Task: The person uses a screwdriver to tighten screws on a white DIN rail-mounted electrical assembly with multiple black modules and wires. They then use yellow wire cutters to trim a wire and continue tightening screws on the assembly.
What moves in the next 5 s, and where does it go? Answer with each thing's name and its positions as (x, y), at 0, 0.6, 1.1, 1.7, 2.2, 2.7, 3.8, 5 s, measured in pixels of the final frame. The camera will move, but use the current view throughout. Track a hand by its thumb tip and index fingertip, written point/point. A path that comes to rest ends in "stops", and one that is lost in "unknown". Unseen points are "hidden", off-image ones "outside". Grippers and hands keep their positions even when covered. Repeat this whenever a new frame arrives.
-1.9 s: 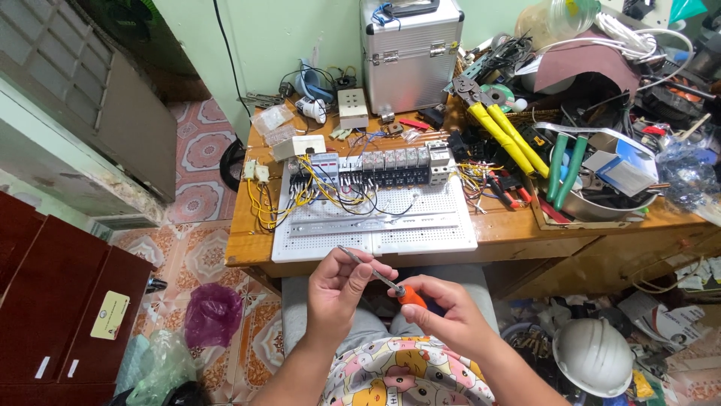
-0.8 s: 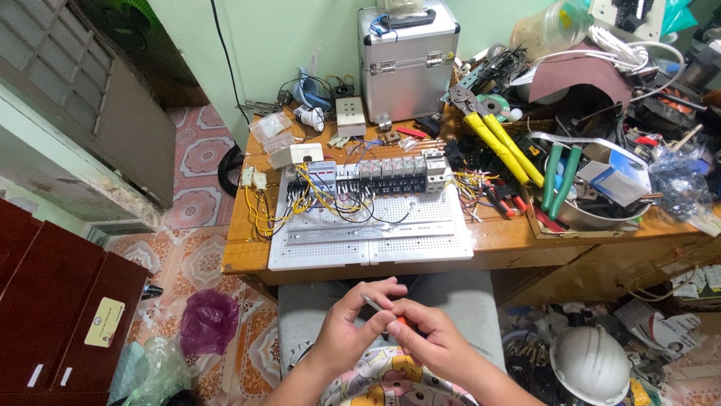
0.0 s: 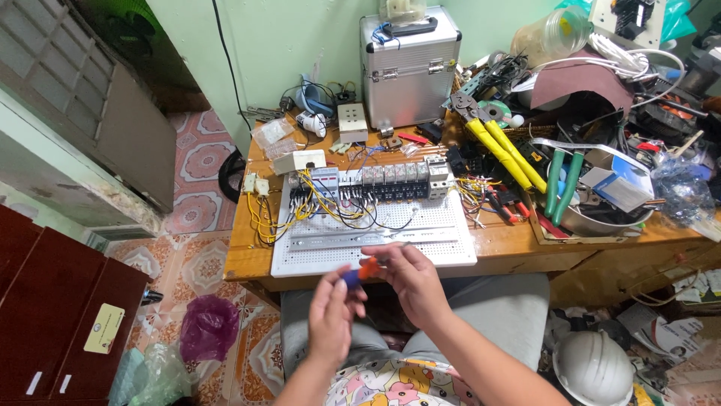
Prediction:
orange and blue screwdriver: (366, 270) (347, 184) (372, 161) hidden hidden hidden hidden (371, 179)
left hand: (347, 284)/(350, 268) (340, 179)/(327, 162) (374, 166)/(386, 130) (396, 155)/(386, 143) (385, 151)/(376, 146) (382, 151)/(376, 147) (387, 154)/(376, 150) (379, 155)/(371, 155)
right hand: (393, 250)/(378, 254) (382, 223)/(376, 213) stops

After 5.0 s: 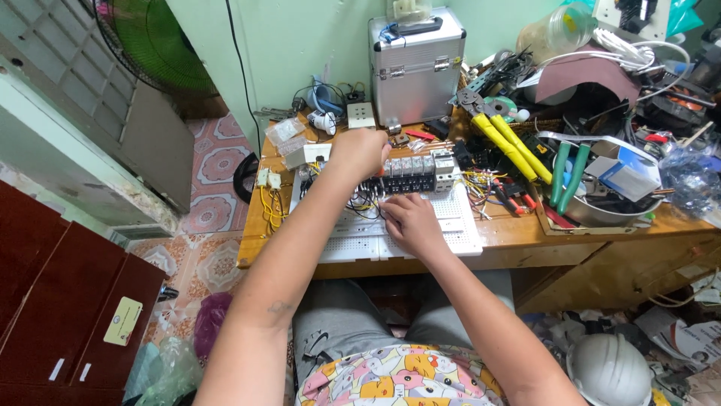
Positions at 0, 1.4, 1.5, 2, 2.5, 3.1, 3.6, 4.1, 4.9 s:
orange and blue screwdriver: (380, 173) (382, 153) (380, 155) (379, 165) (382, 168) (377, 173) hidden hidden hidden
left hand: (387, 149)/(379, 150) (383, 150)/(384, 137) (381, 148)/(383, 137) (388, 143)/(371, 146) (388, 148)/(373, 146) (388, 151)/(373, 150) (391, 154)/(380, 145) (393, 158)/(393, 144) (379, 161)/(379, 163)
right hand: (386, 218)/(381, 210) (373, 174)/(380, 152) (371, 170)/(378, 158) (369, 180)/(372, 161) (373, 170)/(371, 168) (397, 183)/(388, 174) (392, 214)/(381, 210) (392, 213)/(381, 203) (388, 212)/(382, 209)

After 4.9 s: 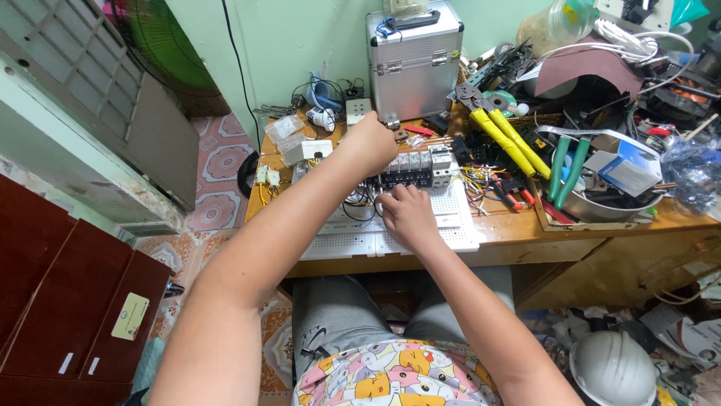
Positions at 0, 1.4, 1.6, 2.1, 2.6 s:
left hand: (376, 155)/(377, 157) (388, 159)/(387, 160) (381, 163)/(375, 168) (368, 173)/(362, 176) (378, 184)/(376, 175)

